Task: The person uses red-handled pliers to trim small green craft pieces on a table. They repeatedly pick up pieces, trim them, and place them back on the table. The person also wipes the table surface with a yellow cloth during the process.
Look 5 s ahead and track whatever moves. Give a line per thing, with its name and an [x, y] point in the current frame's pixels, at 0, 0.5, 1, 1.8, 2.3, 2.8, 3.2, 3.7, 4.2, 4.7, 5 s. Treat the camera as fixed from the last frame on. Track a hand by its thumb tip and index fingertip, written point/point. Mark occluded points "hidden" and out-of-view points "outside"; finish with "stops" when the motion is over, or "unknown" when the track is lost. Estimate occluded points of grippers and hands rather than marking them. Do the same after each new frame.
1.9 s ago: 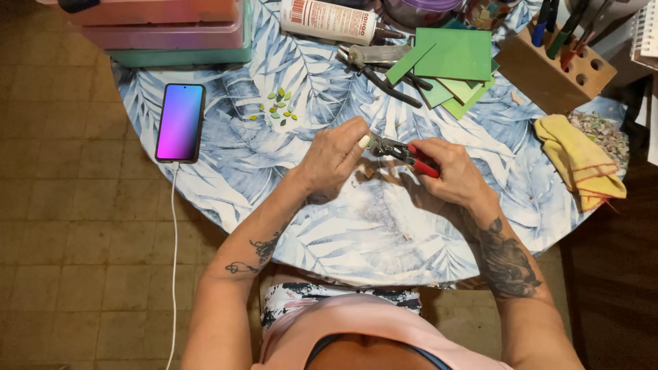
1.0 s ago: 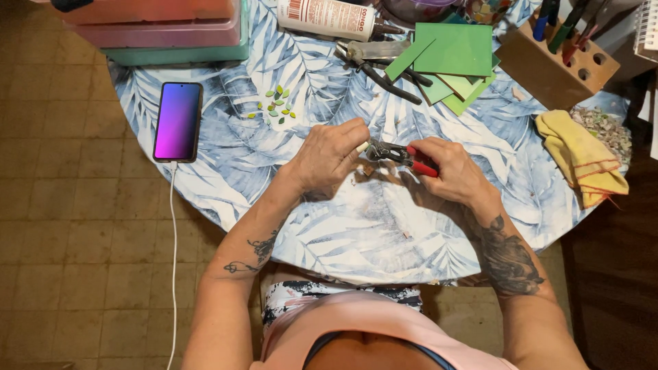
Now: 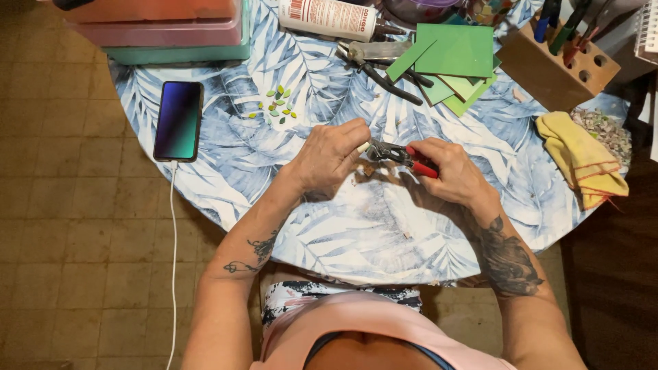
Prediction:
small green leaf-shaped piece: [369, 149] [370, 146] [373, 154] [383, 138] [384, 142] [385, 142] [382, 140] [382, 142] stops
left hand: [367, 146]/[369, 146] [366, 139]/[365, 146] [369, 149]/[364, 153] [376, 134]/[372, 148] [376, 137]/[375, 153] [377, 134]/[375, 151] [374, 134]/[370, 151] [371, 136]/[370, 152] [374, 136]/[372, 152] stops

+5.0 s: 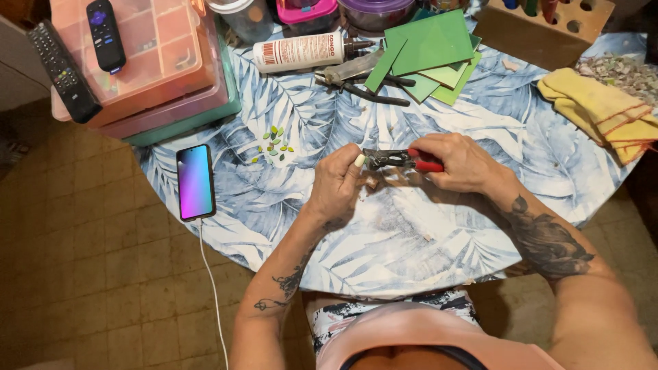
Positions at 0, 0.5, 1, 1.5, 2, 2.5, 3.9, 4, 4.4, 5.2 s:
red-handled pliers: [404, 159] [421, 129] [416, 134] [418, 130] [417, 128] [418, 126] [418, 122] [418, 121] [411, 115] [409, 132]
small green leaf-shaped piece: [367, 161] [345, 151] [329, 135] hidden hidden hidden [259, 167] stops
small green craft piece: hidden hidden hidden hidden hidden hidden hidden hidden [386, 139] [384, 166]
left hand: [359, 157]/[357, 170] [336, 150]/[344, 158] [323, 142]/[332, 146] [301, 150]/[304, 153] [253, 171]/[252, 171] [250, 169]/[253, 160] [375, 173]/[368, 170] [375, 164]/[370, 164] [377, 135]/[381, 140] [386, 173]/[390, 158]
right hand: [423, 173]/[413, 156] [428, 155]/[421, 135] [421, 157]/[415, 140] [422, 149]/[420, 144] [420, 148]/[418, 145] [419, 145]/[427, 150] [425, 146]/[427, 148] [422, 146]/[419, 147] [392, 147]/[398, 128] [398, 166]/[396, 147]

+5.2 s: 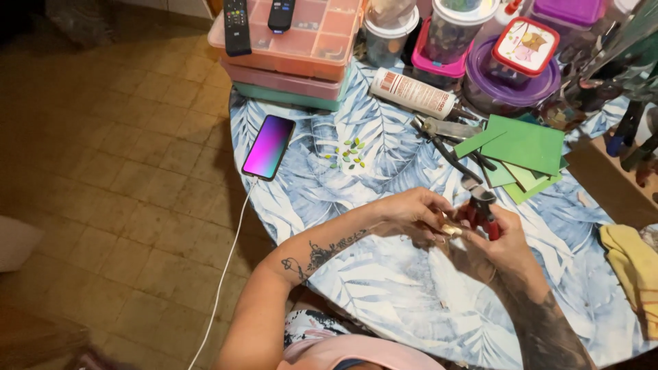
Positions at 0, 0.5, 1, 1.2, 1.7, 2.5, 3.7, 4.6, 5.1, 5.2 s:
red-handled pliers: [483, 208] [481, 189] [477, 198] [474, 199] [470, 201] [464, 200] [465, 204] stops
small green craft piece: [448, 223] [453, 203] [447, 181] [443, 177] [441, 180] [439, 177] [440, 184] stops
left hand: [449, 230]/[457, 219] [448, 202]/[454, 190] [442, 187]/[443, 171] [437, 177]/[442, 167] [439, 173]/[444, 166] [438, 169]/[440, 163] [438, 176]/[436, 185] [435, 178]/[429, 188] stops
right hand: [458, 230]/[465, 213] [471, 211]/[481, 209] [482, 220]/[481, 200] [482, 221]/[482, 199] [479, 225]/[479, 199] [472, 224]/[471, 198] [475, 226]/[471, 198] [473, 229]/[473, 200] [472, 228]/[470, 202] [472, 230]/[471, 208]

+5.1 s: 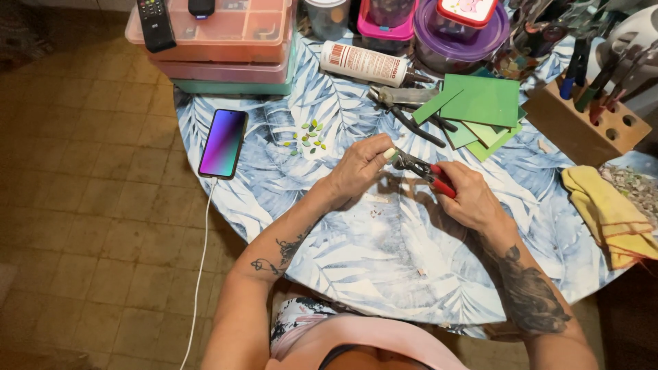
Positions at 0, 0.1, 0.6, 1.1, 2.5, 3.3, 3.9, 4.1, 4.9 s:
left hand: [391, 149]/[388, 162] [392, 150]/[390, 162] [386, 156]/[391, 160] [383, 160]/[398, 158] [392, 152]/[389, 165] [387, 160]/[387, 168] [387, 159]/[386, 169] [386, 159]/[383, 168] [391, 164]/[391, 170]

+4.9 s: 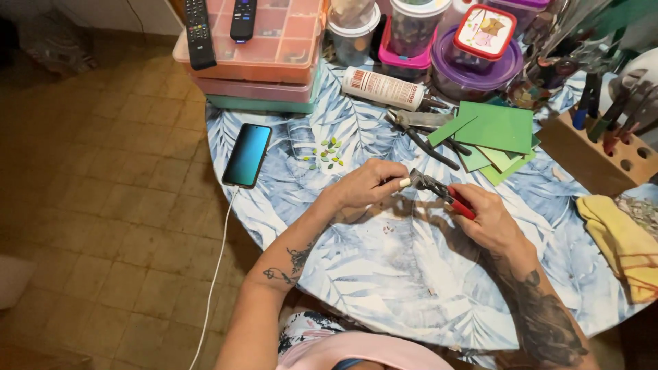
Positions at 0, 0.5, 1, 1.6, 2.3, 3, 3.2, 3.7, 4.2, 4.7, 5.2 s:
left hand: [406, 181]/[406, 187] [401, 165]/[400, 172] [407, 173]/[401, 179] [400, 164]/[398, 176] [408, 171]/[402, 181] stops

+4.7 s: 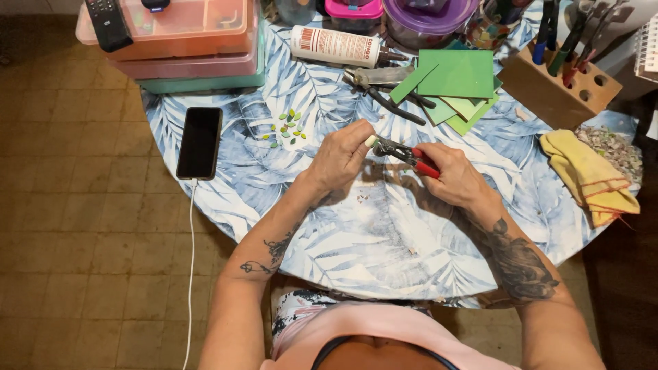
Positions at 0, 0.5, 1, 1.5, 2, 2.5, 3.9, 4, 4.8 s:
red-handled pliers: [408, 156] [406, 155] [407, 156] [410, 152] [409, 154] [408, 156] [438, 144] stops
small green craft piece: [375, 145] [373, 145] [373, 148] [377, 141] [376, 144] [375, 146] [404, 161] stops
left hand: [371, 138]/[370, 147] [369, 138]/[368, 146] [369, 144]/[369, 147] [372, 137]/[372, 145] [374, 137]/[369, 146] [371, 137]/[368, 150] [401, 153]/[405, 164] [400, 153]/[404, 165] [401, 152]/[415, 171]
right hand: [420, 175]/[414, 154] [417, 172]/[412, 150] [415, 173]/[412, 149] [422, 173]/[415, 149] [420, 173]/[415, 147] [422, 174]/[416, 156] [410, 169]/[416, 145] [412, 169]/[416, 145] [410, 164]/[418, 144]

